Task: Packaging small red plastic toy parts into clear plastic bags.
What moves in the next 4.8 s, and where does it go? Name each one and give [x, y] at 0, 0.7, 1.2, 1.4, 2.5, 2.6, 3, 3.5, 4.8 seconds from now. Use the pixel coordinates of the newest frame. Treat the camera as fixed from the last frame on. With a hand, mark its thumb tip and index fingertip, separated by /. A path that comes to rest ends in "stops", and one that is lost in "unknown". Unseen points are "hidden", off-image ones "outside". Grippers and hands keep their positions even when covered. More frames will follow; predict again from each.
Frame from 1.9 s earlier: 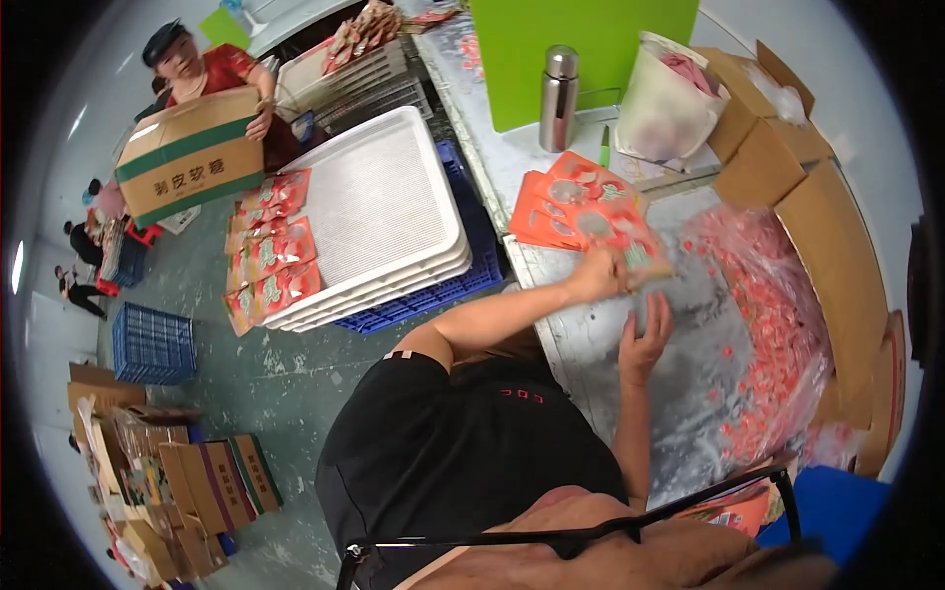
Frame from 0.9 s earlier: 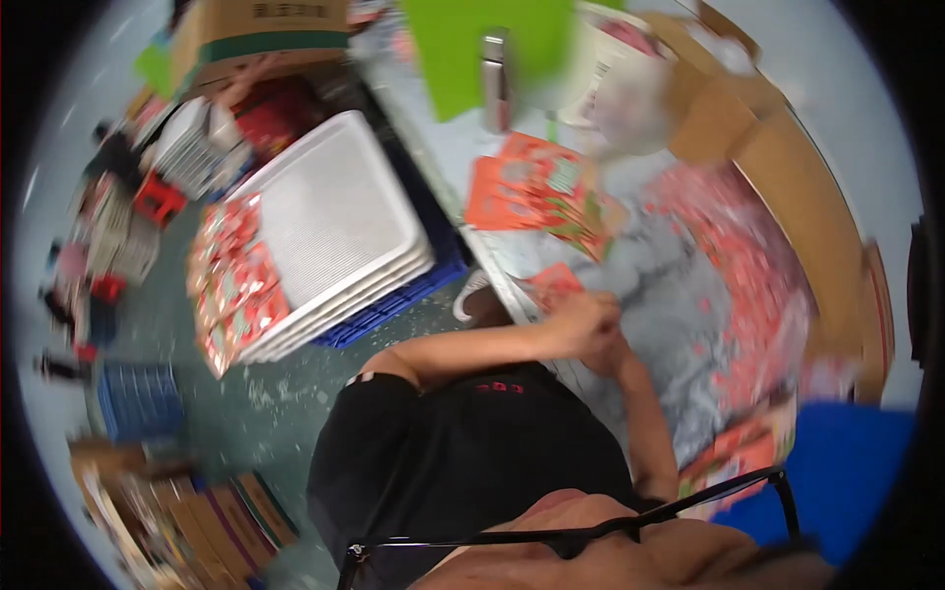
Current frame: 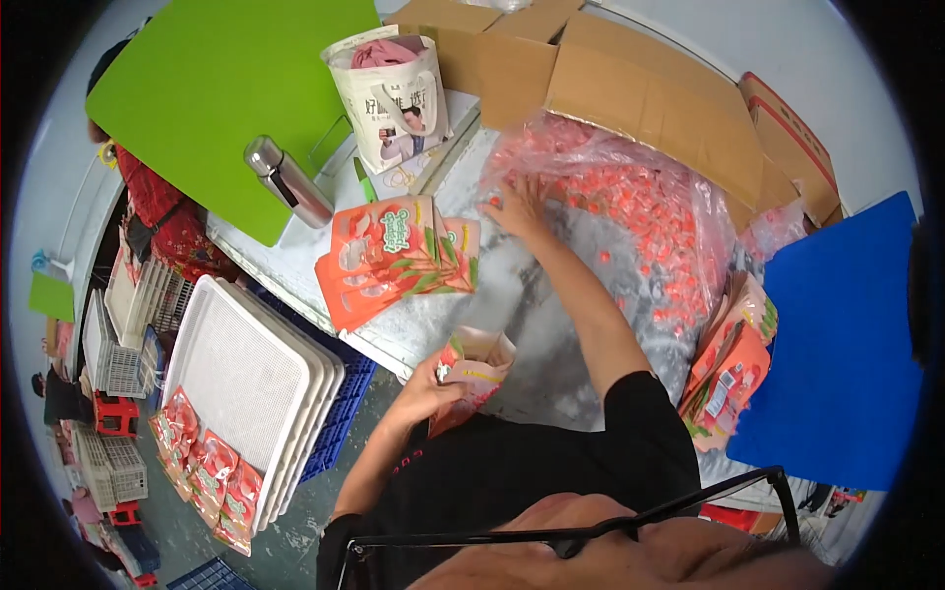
orange-red printed pouch: [470, 378] [443, 378] [437, 374] [438, 372] [445, 360] [441, 359] [445, 359] [463, 347] [460, 340]
left hand: [463, 390]/[470, 352] [441, 384]/[443, 350] [438, 384]/[436, 356] [437, 384]/[437, 355] [440, 376]/[441, 350] [439, 377]/[438, 349] [441, 374]/[440, 347] [456, 367]/[449, 334] [466, 363]/[452, 332]
right hand: [485, 201]/[500, 180] [587, 297]/[596, 264] [573, 319]/[576, 289] [562, 315]/[564, 287] [548, 333]/[552, 291] [563, 327]/[575, 283] [541, 343]/[548, 289] [548, 321]/[554, 314] [508, 248]/[526, 214]

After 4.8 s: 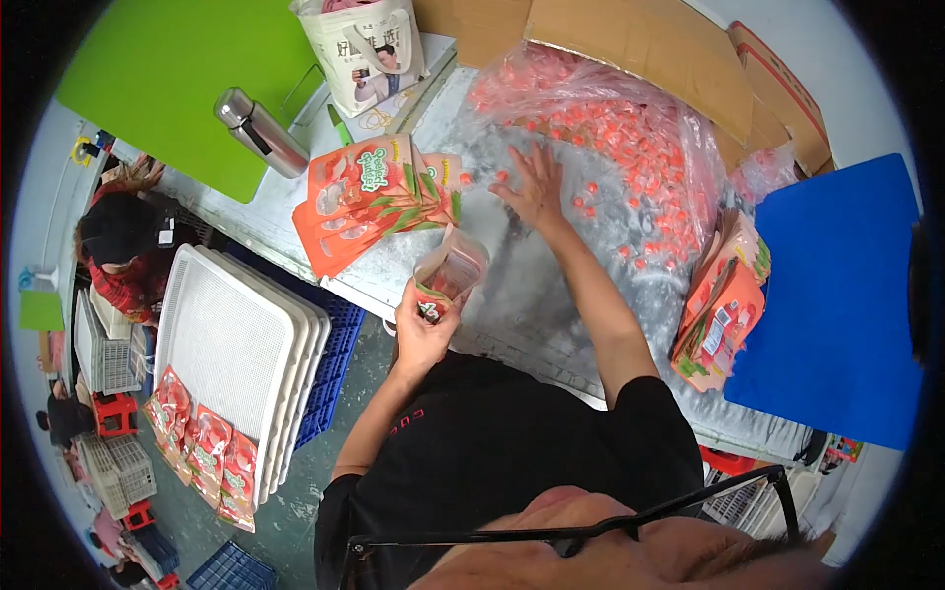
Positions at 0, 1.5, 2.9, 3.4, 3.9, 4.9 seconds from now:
orange-red printed pouch: [447, 277] [452, 265] [463, 273] [423, 274] [451, 270] [441, 259]
handful of small red wrapped pieces: hidden hidden [523, 246] [478, 251] [513, 244] hidden
left hand: [455, 301]/[439, 268] [454, 295]/[436, 253] [470, 298]/[445, 259] [447, 289]/[413, 260] [455, 299]/[428, 255] [477, 295]/[436, 254]
right hand: [492, 184]/[510, 149] [559, 197]/[572, 180] [514, 272]/[512, 244] [474, 280]/[471, 256] [513, 246]/[509, 236] [453, 282]/[441, 253]

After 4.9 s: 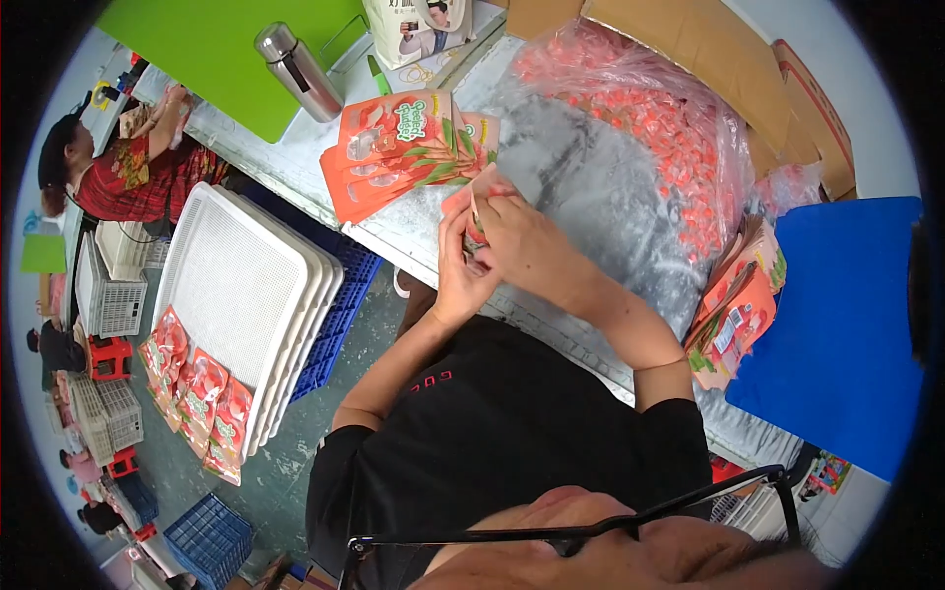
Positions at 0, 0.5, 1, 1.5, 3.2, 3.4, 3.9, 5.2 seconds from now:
orange-red printed pouch: [475, 214] [484, 247] [471, 254] [470, 266] [397, 321] [380, 333] [364, 326] [216, 395]
left hand: [504, 257]/[470, 209] [483, 276]/[483, 231] [486, 265]/[481, 255] [464, 259]/[461, 245] [410, 229]/[447, 214] [400, 228]/[431, 208] [369, 241]/[401, 226] [457, 131]/[430, 124]
right hand: [486, 237]/[478, 206] [509, 269]/[498, 251] [506, 272]/[509, 266] [511, 245]/[511, 234] [454, 228]/[459, 192] [427, 273]/[418, 216] [436, 189]/[432, 193] [516, 232]/[512, 232]

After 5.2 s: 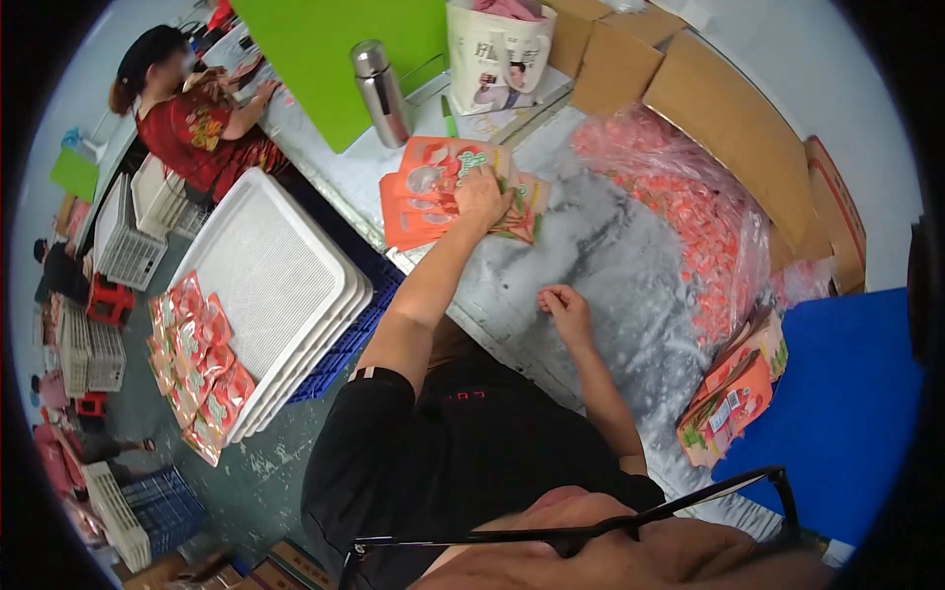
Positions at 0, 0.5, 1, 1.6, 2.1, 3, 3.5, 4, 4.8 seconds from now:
orange-red printed pouch: [455, 167] [456, 172] [496, 233] [514, 275] [497, 340] [503, 329] [493, 330] [491, 331] [502, 314]
handful of small red wrapped pieces: hidden hidden hidden hidden hidden [667, 245] [608, 310] [608, 310] [586, 288]
left hand: [511, 186]/[488, 174] [489, 202]/[480, 205] [515, 254]/[507, 260] [501, 298]/[486, 292] [542, 327]/[537, 304] [512, 348]/[526, 296] [497, 346]/[515, 294] [496, 347]/[510, 294] [511, 335]/[520, 281]
right hand: [546, 291]/[542, 290] [543, 272]/[544, 262] [530, 275]/[530, 269] [531, 326]/[527, 322] [511, 364]/[500, 345] [636, 259]/[655, 241] [678, 326]/[685, 305] [645, 325]/[659, 305] [562, 321]/[581, 278]

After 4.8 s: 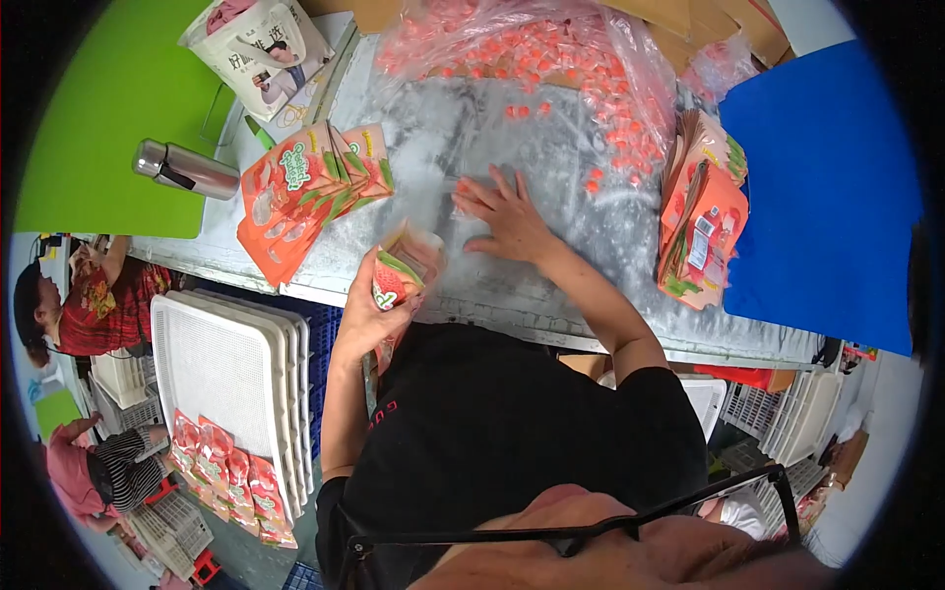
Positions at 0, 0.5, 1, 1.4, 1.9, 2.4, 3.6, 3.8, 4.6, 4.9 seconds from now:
orange-red printed pouch: [400, 283] [400, 255] [410, 251] [421, 249] [437, 235] [423, 243] [363, 272] [384, 277] [422, 258] [403, 236]
handful of small red wrapped pieces: [475, 199] [480, 219] [443, 213] hidden hidden hidden hidden hidden hidden hidden
handful of small red wrapped pieces: [524, 111] [524, 111] [524, 111] [524, 111] [525, 112] [535, 138] [460, 256] [455, 256] [425, 215] hidden
left hand: [415, 302]/[393, 244] [409, 282]/[392, 224] [438, 271]/[416, 216] [451, 266]/[422, 213] [452, 266]/[408, 208] [438, 274]/[400, 221] [395, 279]/[338, 251] [408, 289]/[353, 241] [458, 271]/[411, 223] [442, 252]/[381, 208]
right hand: [473, 244]/[463, 194] [472, 223]/[475, 214] [427, 225]/[436, 210] [438, 203]/[439, 176] [505, 122]/[509, 105] [511, 153]/[521, 126] [458, 265]/[445, 227] [453, 269]/[450, 255] [400, 226]/[406, 204] [391, 204]/[387, 194]

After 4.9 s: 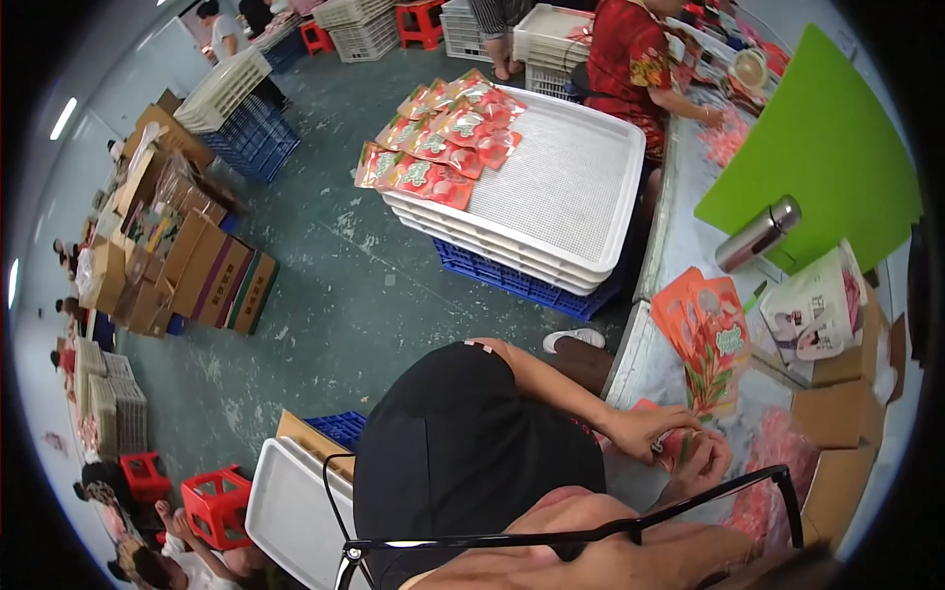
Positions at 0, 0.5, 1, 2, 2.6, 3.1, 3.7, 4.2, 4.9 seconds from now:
orange-red printed pouch: [672, 440] [673, 419] [658, 414] [651, 396] [651, 399] [653, 400] [652, 426] [668, 446] [674, 423]
handful of small red wrapped pieces: hidden hidden [682, 489] [684, 466] [681, 461] [674, 469] [665, 456] [716, 481] hidden
left hand: [650, 465]/[698, 429] [662, 443]/[702, 399] [639, 433]/[674, 401] [640, 421]/[671, 382] [638, 422]/[669, 389] [639, 422]/[669, 390] [626, 436]/[681, 412] [645, 469]/[698, 435] [659, 459]/[703, 410]
right hand: [706, 444]/[709, 438] [725, 449]/[739, 439] [681, 503]/[701, 503] [682, 486]/[701, 487] [664, 467]/[689, 463] [670, 496]/[690, 497] [663, 446]/[672, 445] [737, 476]/[732, 470] [670, 444]/[682, 434]

